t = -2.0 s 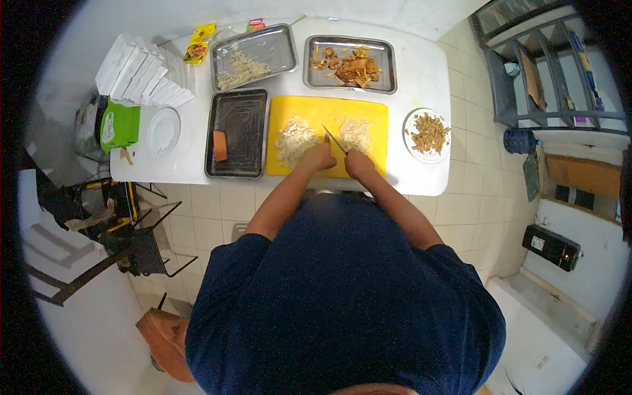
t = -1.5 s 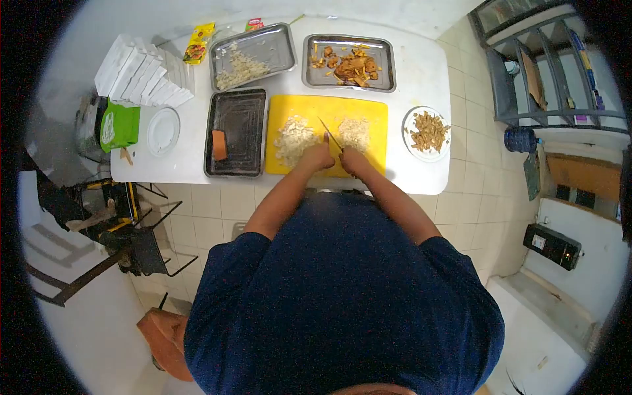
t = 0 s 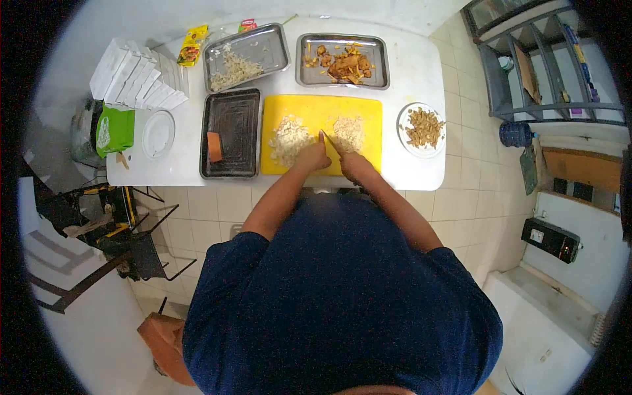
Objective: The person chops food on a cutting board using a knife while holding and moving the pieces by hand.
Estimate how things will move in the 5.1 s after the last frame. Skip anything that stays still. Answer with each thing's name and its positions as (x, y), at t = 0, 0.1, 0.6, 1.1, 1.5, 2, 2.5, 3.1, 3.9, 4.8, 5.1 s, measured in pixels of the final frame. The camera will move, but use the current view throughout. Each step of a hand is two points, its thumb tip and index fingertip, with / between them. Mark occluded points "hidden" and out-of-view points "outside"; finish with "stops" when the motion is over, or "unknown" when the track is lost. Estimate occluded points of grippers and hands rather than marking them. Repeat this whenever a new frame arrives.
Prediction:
right hand: (346, 164)/(337, 144) (346, 165)/(337, 145) (345, 162)/(338, 145) (344, 161)/(350, 159) (352, 170)/(360, 169) (349, 172)/(356, 167) stops

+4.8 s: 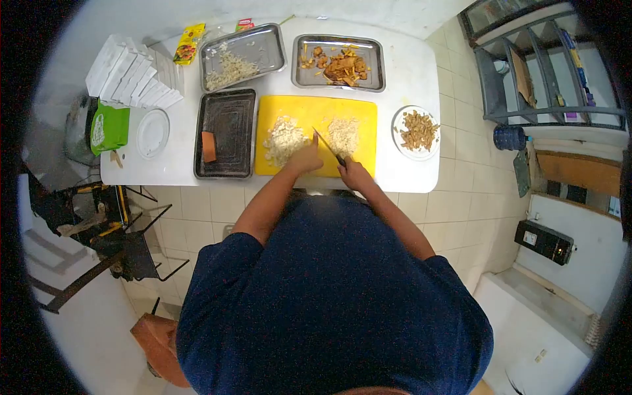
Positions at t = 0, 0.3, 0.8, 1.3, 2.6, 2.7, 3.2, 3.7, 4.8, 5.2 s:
black-handled kitchen knife: (331, 149) (333, 150) (334, 148) (330, 141) (339, 142) (340, 142) (334, 142) (340, 142) stops
right hand: (339, 167)/(346, 166) (342, 166)/(348, 166) (347, 164)/(354, 161) (345, 156)/(351, 153) (354, 155)/(360, 153) (354, 155)/(361, 153) (350, 156)/(355, 154) (356, 156)/(362, 154) stops

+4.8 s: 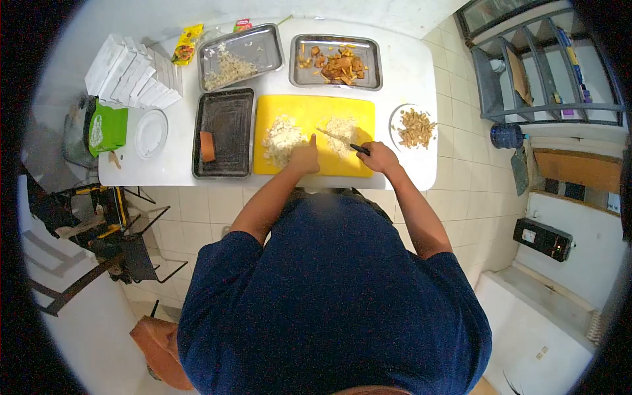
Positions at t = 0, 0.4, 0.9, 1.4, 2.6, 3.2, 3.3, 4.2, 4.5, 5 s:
black-handled kitchen knife: (343, 141) (340, 144) (337, 142) (336, 142) (334, 141) (332, 137) (334, 136) (336, 145) (333, 145) (329, 146)
right hand: (360, 156)/(365, 153) (357, 157)/(362, 154) (351, 157)/(357, 157) (349, 157)/(356, 157) (348, 156)/(354, 155) (342, 151)/(349, 150) (344, 152)/(352, 152) (343, 160)/(351, 161) (338, 161)/(348, 166) (331, 167)/(340, 168)

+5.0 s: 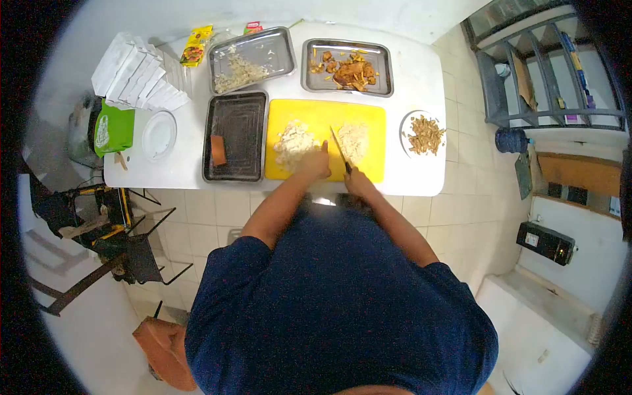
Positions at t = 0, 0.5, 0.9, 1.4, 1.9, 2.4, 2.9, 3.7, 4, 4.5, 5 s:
black-handled kitchen knife: (342, 152) (340, 152) (341, 146) (336, 151) (339, 148) (340, 153) (340, 154) (339, 154) (343, 156) (346, 153) (361, 159)
left hand: (325, 173)/(323, 141) (322, 172)/(322, 141) (322, 172)/(323, 141) (321, 173)/(323, 142) (322, 174)/(323, 141) (322, 173)/(323, 142) (322, 173)/(322, 142) (322, 176)/(322, 143) (322, 176)/(323, 144) (321, 176)/(324, 144) (336, 174)/(349, 144)
right hand: (343, 173)/(352, 173) (342, 172)/(351, 172) (344, 164)/(351, 166) (339, 171)/(347, 175) (340, 164)/(347, 171) (342, 172)/(350, 175) (341, 174)/(350, 171) (347, 169)/(353, 167) (350, 173)/(356, 171) (350, 170)/(357, 170) (365, 167)/(364, 178)

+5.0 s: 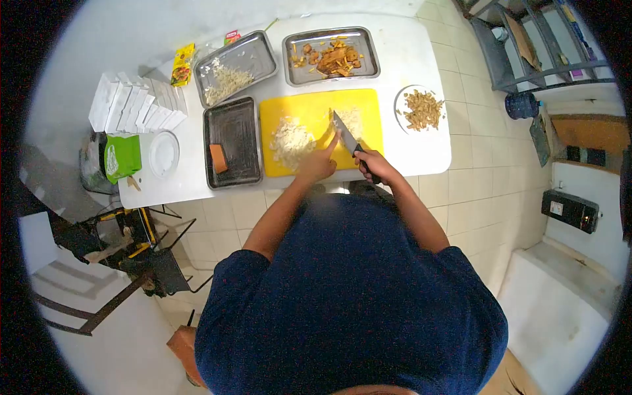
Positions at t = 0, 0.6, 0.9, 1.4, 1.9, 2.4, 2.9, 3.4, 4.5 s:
black-handled kitchen knife: (352, 144) (370, 140) (363, 140) (378, 142) (377, 140) (363, 157) (359, 153) (348, 142) (350, 154)
left hand: (330, 163)/(337, 132) (342, 151)/(343, 120) (340, 153)/(349, 126) (321, 115)/(328, 113) (312, 110)/(329, 105) (320, 162)/(320, 157) (318, 160)/(316, 161) (317, 141)/(315, 140) (331, 160)/(322, 142)
right hand: (357, 152)/(358, 163) (380, 157)/(389, 157) (377, 158)/(385, 150) (388, 165)/(396, 159) (386, 162)/(395, 159) (373, 171)/(381, 166) (371, 168)/(380, 164) (361, 161)/(368, 163) (363, 170)/(363, 160)

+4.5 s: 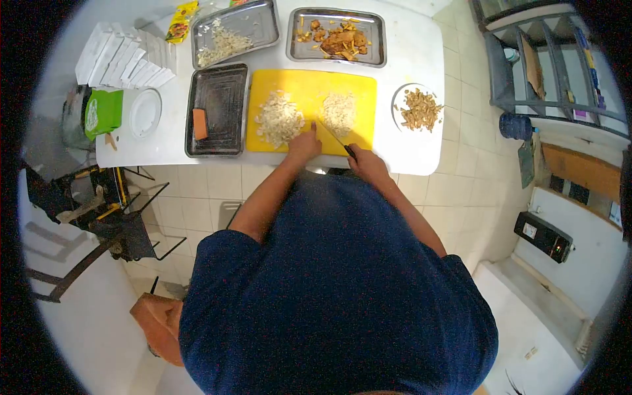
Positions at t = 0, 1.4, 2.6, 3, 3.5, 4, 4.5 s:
black-handled kitchen knife: (340, 141) (332, 136) (334, 135) (333, 135) stops
right hand: (350, 160)/(352, 150) (341, 154)/(343, 147) (343, 151)/(345, 146) (343, 151)/(345, 145) (341, 152)/(345, 147) (341, 150)/(344, 143) (339, 147)/(340, 142)

